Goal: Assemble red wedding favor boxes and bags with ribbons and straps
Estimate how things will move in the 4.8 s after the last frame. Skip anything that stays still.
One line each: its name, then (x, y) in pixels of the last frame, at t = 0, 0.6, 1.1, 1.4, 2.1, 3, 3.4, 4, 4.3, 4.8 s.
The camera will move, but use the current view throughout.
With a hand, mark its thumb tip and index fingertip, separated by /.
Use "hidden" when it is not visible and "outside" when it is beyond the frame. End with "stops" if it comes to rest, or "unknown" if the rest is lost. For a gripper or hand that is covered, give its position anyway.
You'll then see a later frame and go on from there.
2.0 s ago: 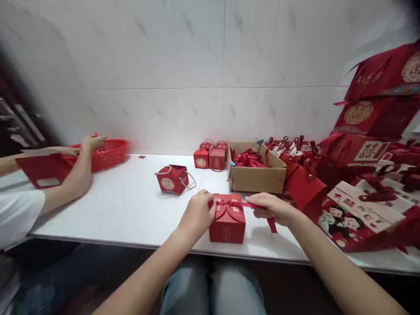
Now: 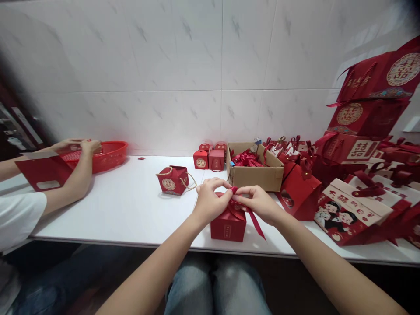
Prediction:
left hand: (229, 190)/(231, 193) (217, 199)/(207, 212) (226, 172)/(232, 169) (221, 195)/(220, 197) (221, 198)/(223, 198) (221, 199)/(224, 199) (216, 199)/(226, 198) (227, 199)/(227, 201) (221, 199)/(224, 201) (220, 199)/(225, 199)
right hand: (231, 198)/(229, 200) (229, 198)/(227, 198) (225, 199)/(229, 207) (224, 197)/(227, 198) (229, 198)/(226, 197) (228, 201)/(223, 199) (231, 196)/(227, 197) (226, 198)/(224, 206) (235, 199)/(234, 198) (238, 181)/(239, 184)

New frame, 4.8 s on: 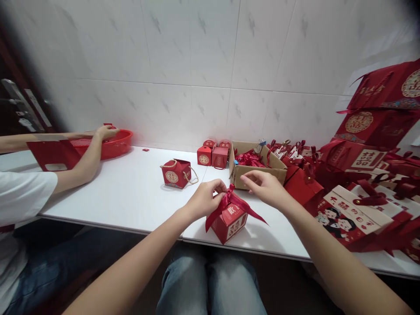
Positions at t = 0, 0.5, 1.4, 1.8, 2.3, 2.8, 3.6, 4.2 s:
left hand: (222, 195)/(227, 195) (218, 194)/(223, 191) (218, 189)/(220, 186) (221, 190)/(217, 195) (221, 190)/(221, 194) (219, 190)/(218, 194) (219, 189)/(219, 195) (232, 197)/(232, 200)
right hand: (241, 179)/(241, 182) (234, 192)/(234, 190) (237, 205)/(220, 205) (234, 197)/(228, 190) (234, 196)/(234, 196) (240, 204)/(226, 203) (244, 214)/(220, 215) (239, 195)/(236, 192)

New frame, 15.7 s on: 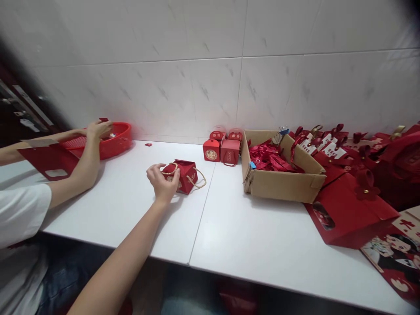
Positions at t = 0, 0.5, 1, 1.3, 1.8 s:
red favor box with rope handles: (181, 177) (181, 177) (182, 172) (199, 176) (235, 189)
left hand: (177, 172)/(167, 167) (167, 174)/(151, 166) (192, 175)/(166, 163) (200, 184)/(183, 161) (231, 204)/(220, 165)

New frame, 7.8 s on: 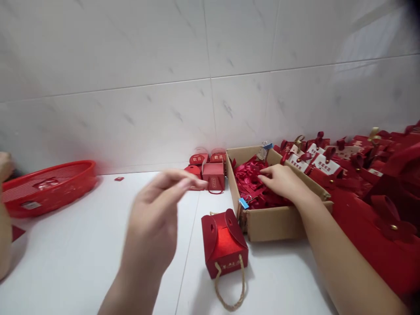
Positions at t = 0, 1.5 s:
left hand: (192, 187)/(200, 191) (196, 226)/(199, 213)
right hand: (259, 176)/(258, 178) (282, 148)/(279, 153)

